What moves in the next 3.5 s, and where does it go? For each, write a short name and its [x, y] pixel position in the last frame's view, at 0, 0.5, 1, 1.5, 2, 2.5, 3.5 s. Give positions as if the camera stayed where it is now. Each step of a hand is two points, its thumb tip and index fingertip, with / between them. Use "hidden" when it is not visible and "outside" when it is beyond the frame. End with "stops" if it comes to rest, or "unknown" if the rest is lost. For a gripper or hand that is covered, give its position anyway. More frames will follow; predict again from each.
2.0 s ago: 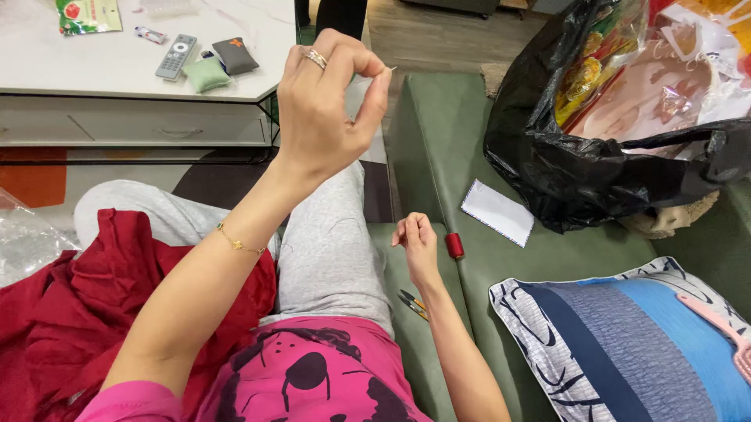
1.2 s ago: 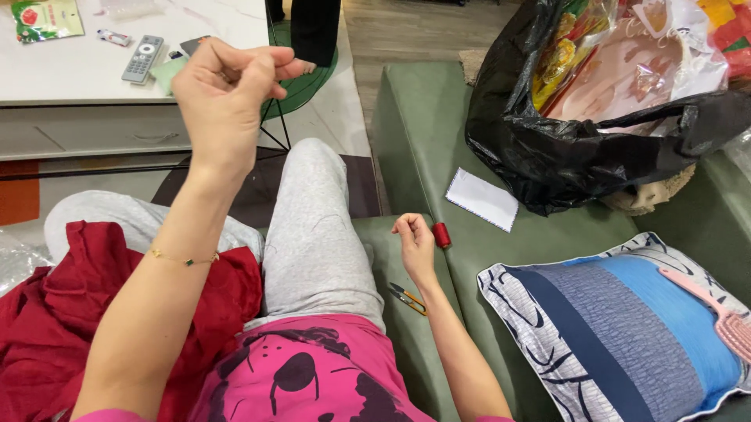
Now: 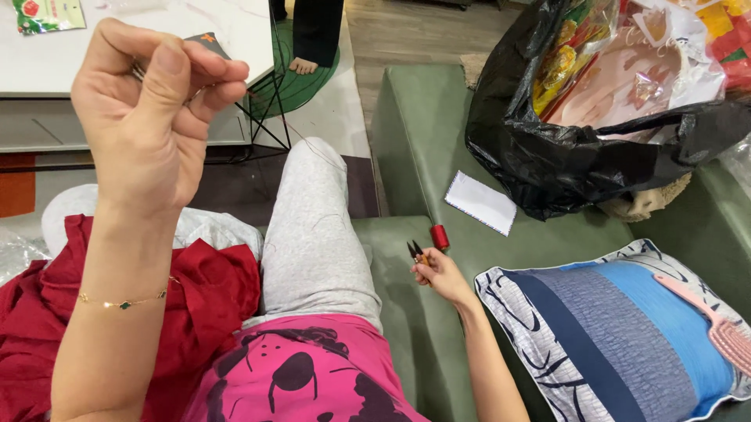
orange and black thread snips: [420, 259] [429, 252] [439, 244] [432, 242] [426, 240] [422, 238] [376, 296]
sewing needle with red thread: [176, 42] [162, 34] [153, 17] hidden hidden hidden [206, 131]
left hand: [176, 46]/[172, 58] [162, 36]/[160, 52] [154, 24]/[157, 38] [131, 20]/[140, 31] [41, 30]/[107, 44] [26, 65]/[62, 52] [201, 135]/[197, 128]
right hand: [419, 268]/[417, 262] [428, 232]/[421, 241] [419, 237]/[419, 228] [348, 222]/[350, 222] [422, 245]/[436, 243] [414, 236]/[428, 237] [344, 268]/[320, 280]

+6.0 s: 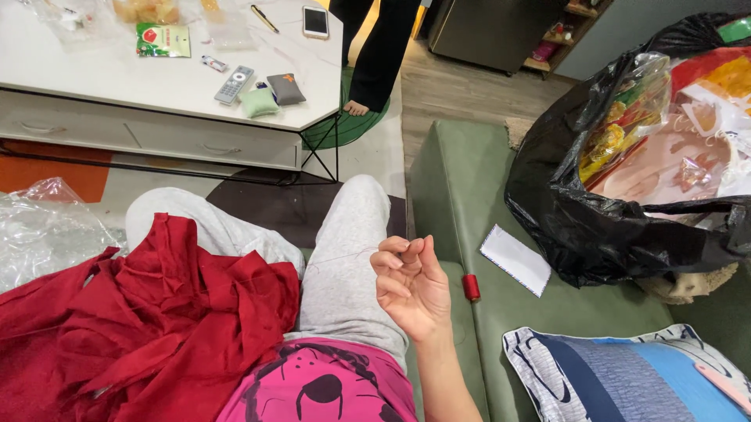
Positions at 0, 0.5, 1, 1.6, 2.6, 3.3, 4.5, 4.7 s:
sewing needle with red thread: [420, 239] [416, 243] [388, 264] [386, 248] [358, 272] [376, 231] hidden hidden
right hand: [427, 238]/[417, 245] [418, 245]/[407, 253] [390, 269]/[387, 284] [397, 248]/[392, 259] [356, 273]/[380, 296] [395, 251]/[390, 239] [723, 214]/[708, 225] [547, 223]/[542, 218]

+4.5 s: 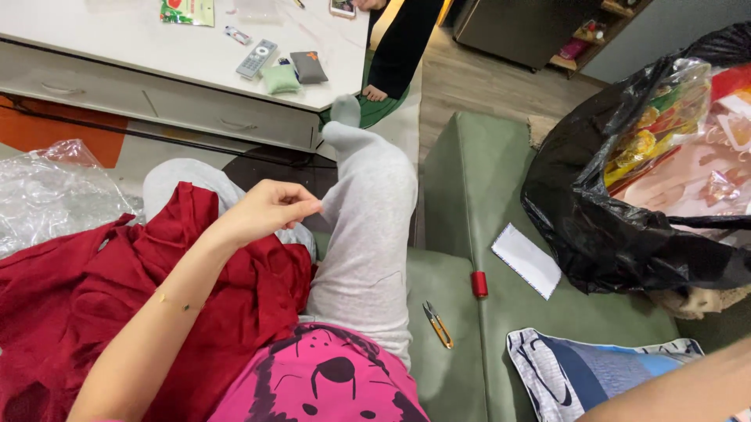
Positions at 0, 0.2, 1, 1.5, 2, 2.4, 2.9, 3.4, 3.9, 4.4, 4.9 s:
red satin garment: [129, 293] [129, 293] [129, 293] [129, 293] [129, 293] [129, 293] [129, 293] outside outside outside [60, 301]
left hand: [319, 208]/[316, 218] [293, 228]/[296, 235] [129, 261]/[135, 258] [138, 274]/[146, 271] outside outside outside [69, 269]/[76, 255] [111, 314]/[124, 255] [5, 313]/[39, 285] [187, 128]/[105, 44]
right hand: outside/[744, 245] [571, 230]/[567, 224] [389, 198]/[388, 193] [406, 252]/[411, 233] [347, 323]/[340, 320] [294, 341]/[288, 335] [232, 369]/[189, 309] [173, 303]/[155, 252] [207, 239]/[201, 228] [204, 112]/[201, 72] [246, 275]/[151, 301]

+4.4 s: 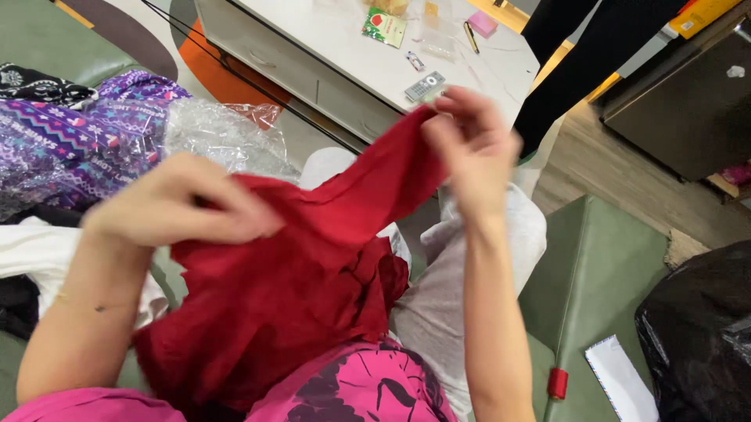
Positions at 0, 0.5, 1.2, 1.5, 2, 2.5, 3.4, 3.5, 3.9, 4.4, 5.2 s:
red satin garment: [293, 275] [329, 249] [405, 206] [359, 275] [303, 270] [304, 274] [299, 264] [300, 265] [299, 264] [292, 272] [291, 272]
sewing needle with red thread: hidden hidden hidden hidden hidden hidden [520, 237] [519, 239] [527, 261] [464, 294] [466, 290]
left hand: [259, 230]/[282, 219] [438, 144]/[394, 59] [612, 48]/outside [424, 198]/[362, 133] [437, 306]/[434, 257] [450, 306]/[450, 291] [420, 293]/[419, 272] [422, 293]/[422, 273] [420, 289]/[420, 269] [426, 302]/[429, 281] [431, 306]/[433, 284]
right hand: [432, 130]/[450, 100] [427, 280]/[330, 263] [654, 209]/[656, 204] [520, 298]/[543, 296] [467, 308]/[472, 314] [458, 316]/[455, 317] [518, 249]/[523, 238] [517, 249]/[522, 235] [528, 273]/[527, 257] [494, 293]/[472, 286] [479, 310]/[468, 295]

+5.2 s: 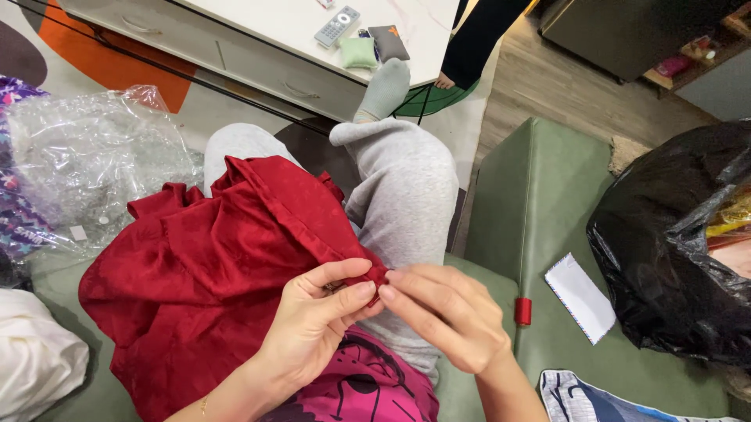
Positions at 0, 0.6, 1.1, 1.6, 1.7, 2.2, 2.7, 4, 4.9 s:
sewing needle with red thread: [383, 282] [362, 355] hidden hidden hidden [353, 292] [361, 287] [355, 286] [353, 289]
left hand: [364, 293]/[365, 266] [354, 278]/[347, 254] [326, 251]/[317, 228] [327, 254]/[318, 231] [333, 261]/[328, 241] [344, 278]/[339, 252] [350, 280]/[341, 257] [345, 275]/[339, 249] [342, 282]/[332, 255]
right hand: [401, 302]/[386, 287] [373, 355]/[375, 357] unknown

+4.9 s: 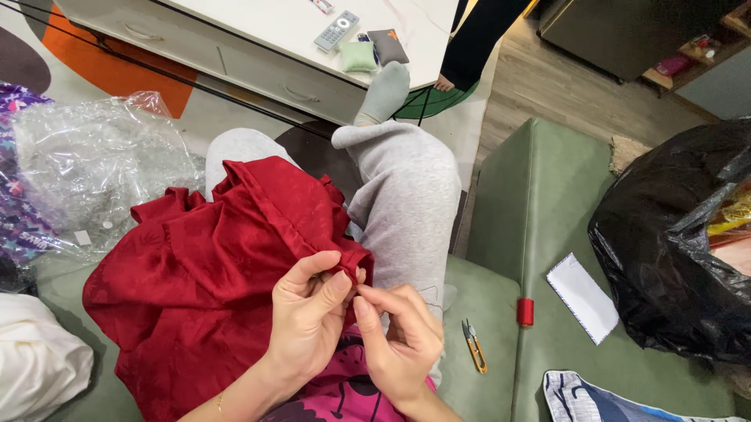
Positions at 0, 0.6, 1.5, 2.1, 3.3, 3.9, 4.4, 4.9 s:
sewing needle with red thread: [356, 290] [358, 294] [362, 305] [370, 310] [373, 298] hidden hidden hidden
left hand: [344, 284]/[334, 257] [347, 292]/[337, 266] [354, 298]/[342, 276] [358, 311]/[345, 291] [368, 309]/[366, 252] [348, 310]/[366, 248] [334, 303]/[355, 244] [340, 306]/[360, 247]
right hand: [360, 299]/[362, 290] [362, 303]/[365, 294] [361, 314]/[370, 307] [372, 311]/[376, 310] [375, 297]/[378, 290] [628, 261]/[627, 266] unknown

